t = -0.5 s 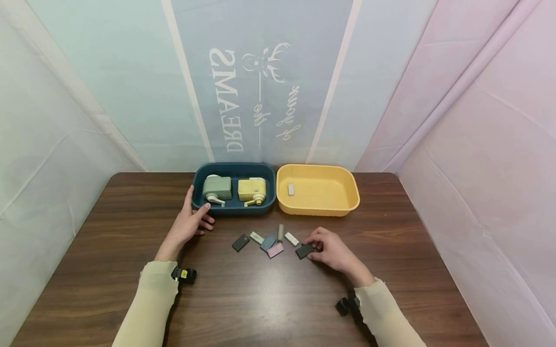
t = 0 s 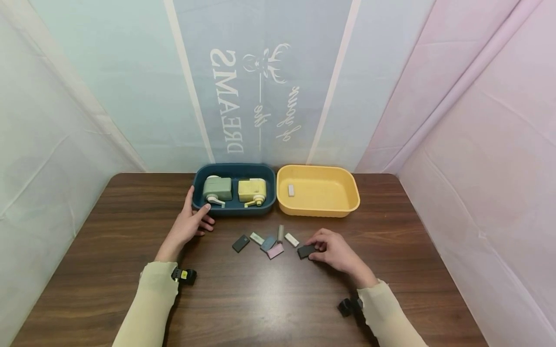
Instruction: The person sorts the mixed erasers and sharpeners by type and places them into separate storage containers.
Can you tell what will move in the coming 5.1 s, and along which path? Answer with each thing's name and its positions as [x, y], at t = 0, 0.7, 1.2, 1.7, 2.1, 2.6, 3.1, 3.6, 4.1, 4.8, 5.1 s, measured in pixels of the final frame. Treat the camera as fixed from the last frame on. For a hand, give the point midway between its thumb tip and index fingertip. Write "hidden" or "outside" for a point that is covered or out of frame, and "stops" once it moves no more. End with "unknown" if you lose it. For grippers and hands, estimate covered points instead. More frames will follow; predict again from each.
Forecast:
black eraser: [306, 251] [314, 241] [320, 232] [323, 219] [320, 211] [319, 202] [321, 191] [323, 179] [317, 172] [310, 177] [303, 181]
right hand: [312, 254] [321, 245] [326, 234] [329, 222] [327, 214] [327, 205] [328, 193] [330, 181] [323, 174] [316, 179] [310, 184]

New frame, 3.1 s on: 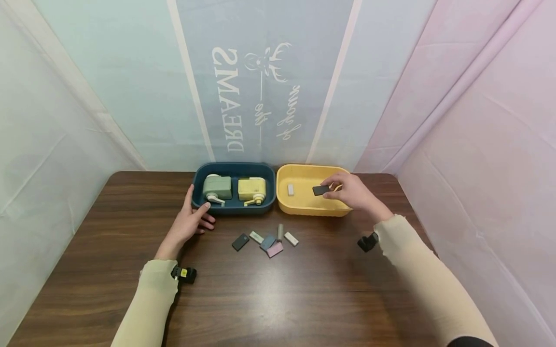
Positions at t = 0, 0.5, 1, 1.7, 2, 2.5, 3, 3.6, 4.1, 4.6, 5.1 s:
black eraser: [321, 190] [323, 178] [317, 171] [310, 176] [303, 180] [299, 192] stops
right hand: [328, 192] [330, 181] [323, 173] [315, 178] [309, 183] [307, 191] [309, 190] [307, 191] [307, 199] [304, 212] [302, 228]

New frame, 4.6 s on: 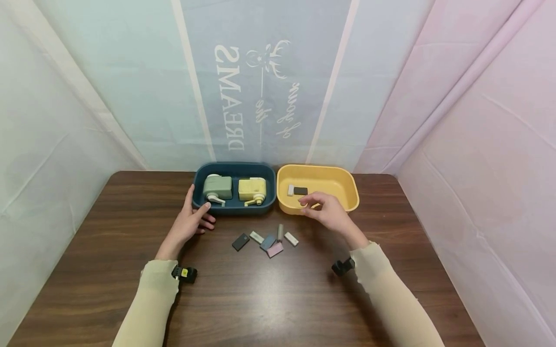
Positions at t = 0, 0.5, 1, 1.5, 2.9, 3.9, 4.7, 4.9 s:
white eraser: [292, 238] [292, 238] [292, 238] [292, 238] [292, 241] [296, 236] [306, 229] [309, 227]
right hand: [304, 208] [302, 224] [301, 235] [297, 242] [293, 243] [299, 239] [310, 230] [313, 228]

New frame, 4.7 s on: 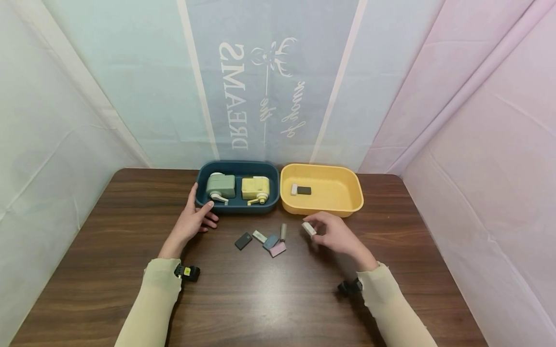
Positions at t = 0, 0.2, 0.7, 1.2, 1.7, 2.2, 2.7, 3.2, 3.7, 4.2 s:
white eraser: [309, 228] [312, 226] [319, 218] [325, 209] [330, 197] [332, 189] [331, 182] [330, 178] [328, 173] [325, 171]
right hand: [313, 231] [316, 229] [321, 219] [327, 209] [333, 199] [336, 189] [335, 182] [334, 179] [332, 174] [328, 173]

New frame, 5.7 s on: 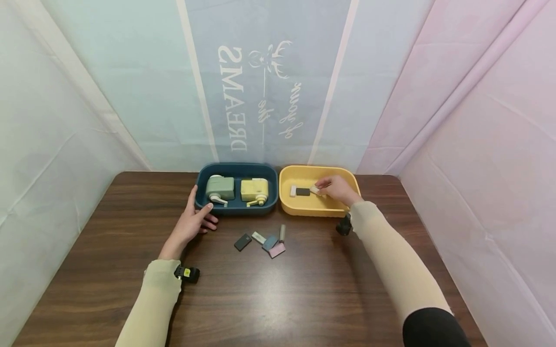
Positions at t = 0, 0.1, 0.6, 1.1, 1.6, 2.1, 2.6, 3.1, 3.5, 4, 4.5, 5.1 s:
gray-green eraser: [282, 233] [282, 233] [282, 233] [282, 233] [282, 233] [282, 233] [282, 233] [282, 233] [282, 233] [284, 233] [289, 231] [299, 223]
right hand: [321, 190] [322, 190] [322, 187] [316, 188] [308, 201] [296, 224] [291, 231] [287, 234] [286, 235] [287, 236] [293, 233] [302, 224]

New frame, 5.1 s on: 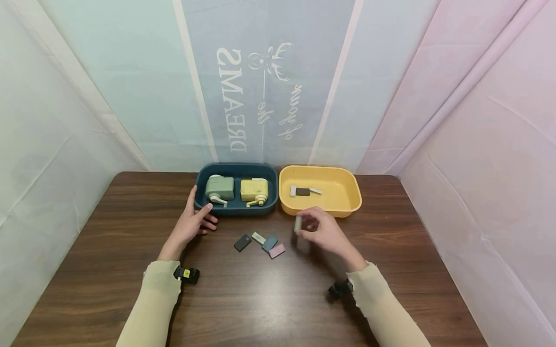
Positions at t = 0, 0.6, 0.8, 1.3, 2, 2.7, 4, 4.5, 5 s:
gray-green eraser: [298, 225] [315, 210] [319, 207] [322, 200] [321, 193] [316, 184] [310, 182] [311, 185] [311, 187]
right hand: [301, 226] [319, 212] [323, 207] [327, 200] [325, 191] [320, 181] [315, 182] [316, 186] [321, 182]

